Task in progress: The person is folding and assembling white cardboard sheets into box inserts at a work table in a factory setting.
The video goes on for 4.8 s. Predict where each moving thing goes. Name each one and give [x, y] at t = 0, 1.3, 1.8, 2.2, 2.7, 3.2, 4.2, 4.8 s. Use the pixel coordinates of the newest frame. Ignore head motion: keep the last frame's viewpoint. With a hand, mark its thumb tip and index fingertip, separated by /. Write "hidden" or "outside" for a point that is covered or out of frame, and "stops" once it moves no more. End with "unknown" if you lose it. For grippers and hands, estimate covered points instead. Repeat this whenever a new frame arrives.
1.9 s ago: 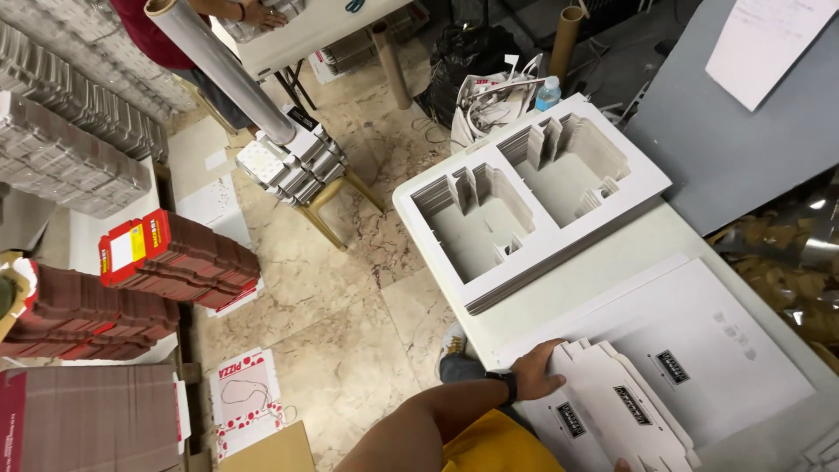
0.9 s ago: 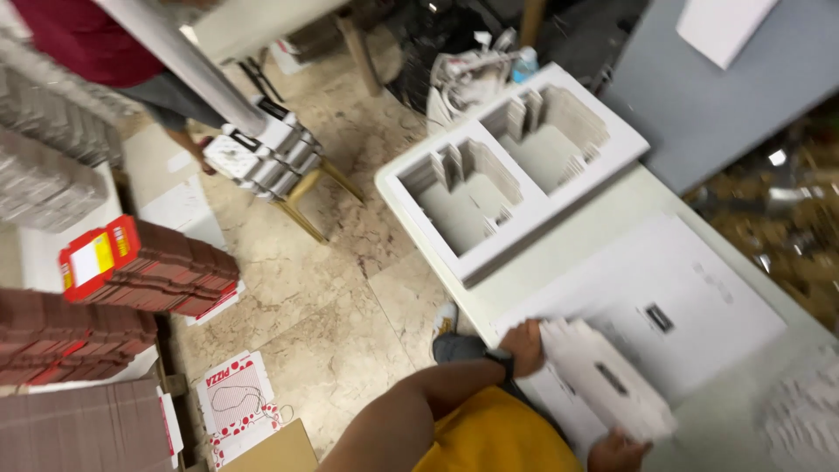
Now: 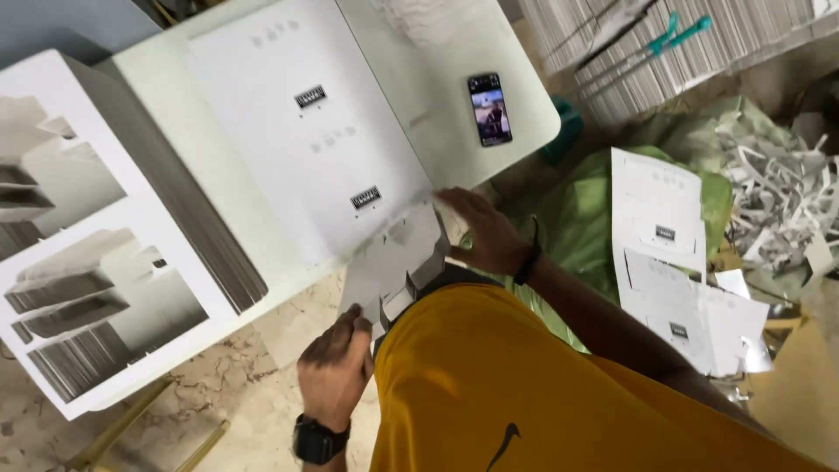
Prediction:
bundle of white die-cut box blanks: [393, 269] outside outside outside hidden hidden hidden hidden
left hand: [353, 329]/[365, 324] [362, 260]/[330, 248] [351, 272]/[327, 266] [328, 256]/[300, 251] [321, 254]/[303, 253] [312, 255]/[291, 262] [314, 241]/[298, 246] [315, 212]/[297, 226]
right hand: [442, 249]/[437, 197] outside [509, 15]/[504, 38] [493, 160]/[491, 164] [417, 203]/[431, 183] [419, 190]/[431, 182] [416, 184]/[427, 180] [422, 178]/[428, 180]

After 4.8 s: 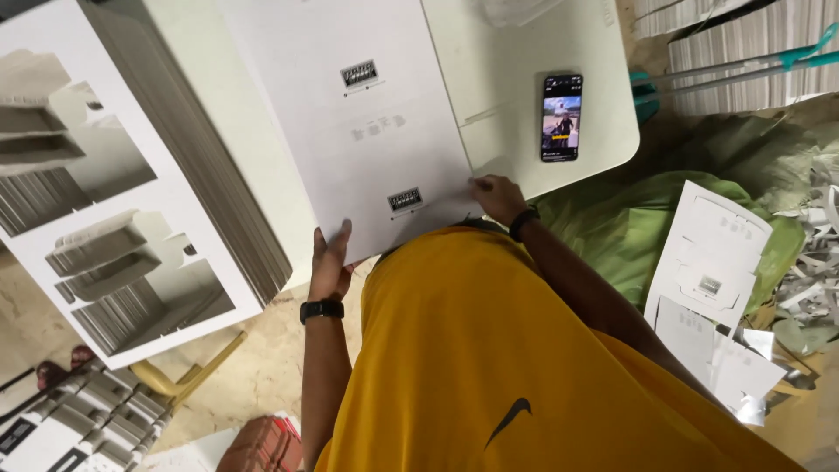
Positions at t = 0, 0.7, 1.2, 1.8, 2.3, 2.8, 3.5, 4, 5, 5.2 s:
stack of large white printed cardboard sheets: [361, 100] [350, 89] [357, 60] [356, 66] [351, 88] [359, 103] [365, 106] [363, 110] [347, 103] [351, 99]
left hand: [351, 224]/[330, 224] [300, 228]/[293, 211] [317, 142]/[304, 127] [297, 103]/[301, 103] [307, 192]/[287, 170] [339, 214]/[328, 216] [366, 265]/[329, 231] [325, 205]/[323, 199] [341, 187]/[323, 203] [328, 190]/[310, 198]
right hand: [466, 186]/[472, 183] [457, 142]/[453, 97] [450, 52]/[461, 85] [430, 43]/[450, 55] [466, 139]/[464, 89] [468, 176]/[474, 150] [473, 221]/[461, 186] [419, 195]/[417, 186] [335, 180]/[347, 185] [325, 177]/[339, 182]

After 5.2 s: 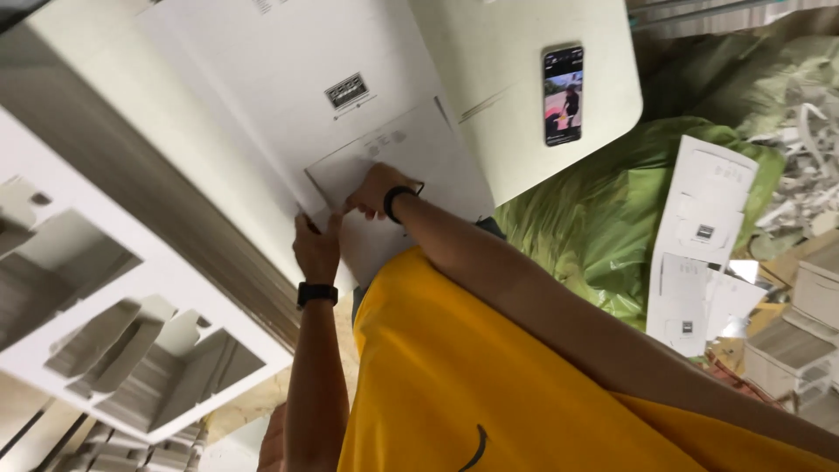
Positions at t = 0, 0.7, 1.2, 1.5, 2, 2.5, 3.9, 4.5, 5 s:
stack of large white printed cardboard sheets: [351, 115] [367, 117] [365, 122] [365, 148] [366, 148] [362, 154] [358, 138] [358, 151] [359, 152]
left hand: [339, 214]/[319, 223] [357, 243]/[346, 245] [378, 262]/[368, 266] [388, 269]/[391, 281] [429, 250]/[447, 276] [352, 276]/[368, 272] [354, 256]/[348, 250] [316, 247]/[320, 257] [339, 256]/[338, 260]
right hand: [342, 210]/[359, 213] [380, 238]/[397, 245] [388, 220]/[405, 228] [415, 225]/[391, 199] [423, 241]/[373, 189] [383, 256]/[401, 250] [370, 263]/[390, 260] [380, 265]/[399, 264] [374, 265]/[393, 262]

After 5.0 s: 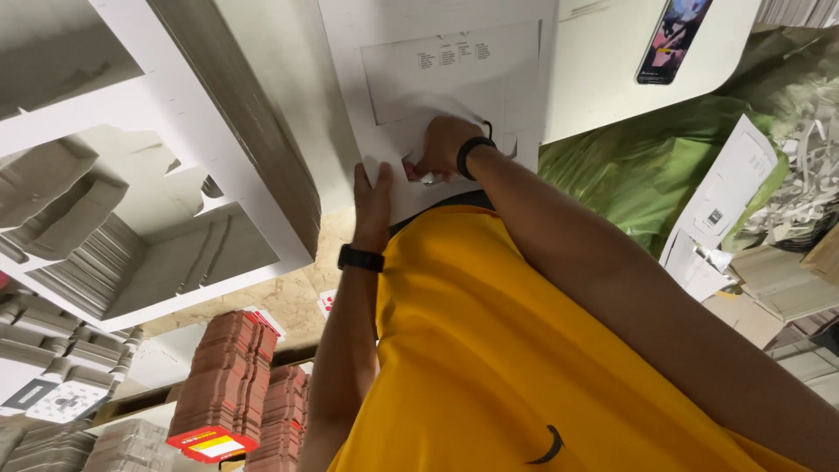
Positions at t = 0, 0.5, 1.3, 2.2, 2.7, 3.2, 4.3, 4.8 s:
left hand: [391, 153]/[377, 161] [418, 159]/[369, 162] [406, 157]/[367, 160] [368, 100]/[349, 119] [378, 114]/[355, 125] [372, 117]/[354, 130] [377, 116]/[357, 140] [381, 118]/[355, 139]
right hand: [413, 177]/[435, 178] [417, 175]/[434, 177] [421, 174]/[437, 178] [388, 114]/[402, 133] [392, 137]/[413, 156] [385, 143]/[418, 161] [396, 137]/[420, 152] [395, 149]/[408, 160]

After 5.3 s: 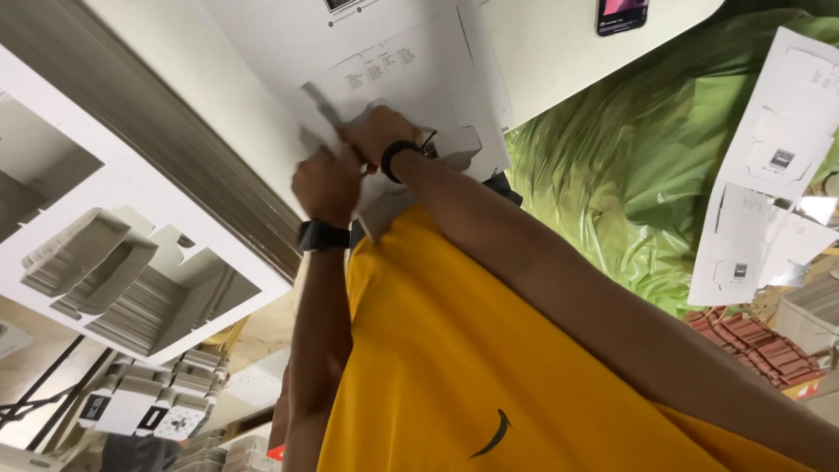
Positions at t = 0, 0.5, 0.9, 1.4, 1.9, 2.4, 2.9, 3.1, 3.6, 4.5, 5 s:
stack of large white printed cardboard sheets: [361, 37] [367, 38] [364, 34] [371, 27] [365, 31] [376, 22] [367, 19] [371, 21] [363, 24] [372, 6] [367, 16]
left hand: [351, 145]/[342, 167] [351, 128]/[332, 142] [342, 138]/[331, 155] [356, 148]/[333, 157] [352, 161]/[349, 160] [353, 162]/[345, 161] [364, 170]/[317, 149] [351, 151]/[320, 153] [356, 156]/[310, 149] [356, 157]/[311, 155] [348, 153]/[306, 151]
right hand: [330, 125]/[361, 149] [348, 163]/[383, 174] [371, 159]/[384, 170] [365, 160]/[382, 171] [356, 159]/[377, 168] [368, 155]/[381, 165] [357, 158]/[379, 163] [371, 165]/[389, 162] [359, 156]/[381, 161] [363, 152]/[380, 140] [369, 164]/[384, 161]

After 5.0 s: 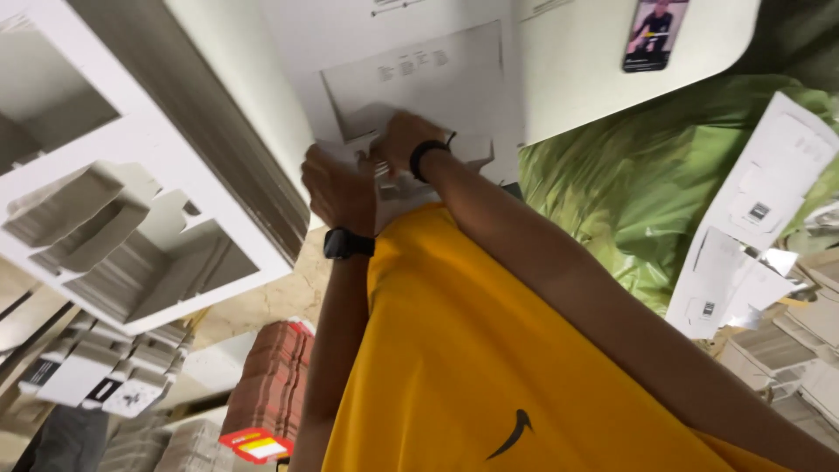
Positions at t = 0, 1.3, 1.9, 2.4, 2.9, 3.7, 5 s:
stack of large white printed cardboard sheets: [400, 29] [399, 30] [396, 27] [400, 21] [387, 43] [385, 31] [384, 35]
left hand: [361, 156]/[320, 149] [360, 155]/[333, 154] [355, 155]/[319, 155] [364, 150]/[331, 148] [365, 154]/[316, 154] [358, 171]/[309, 147] [493, 134]/[429, 55]
right hand: [380, 170]/[395, 168] [383, 161]/[389, 172] [378, 174]/[388, 172] [373, 152]/[387, 164] [374, 152]/[383, 160] [478, 101]/[486, 105] [495, 136]/[503, 131]

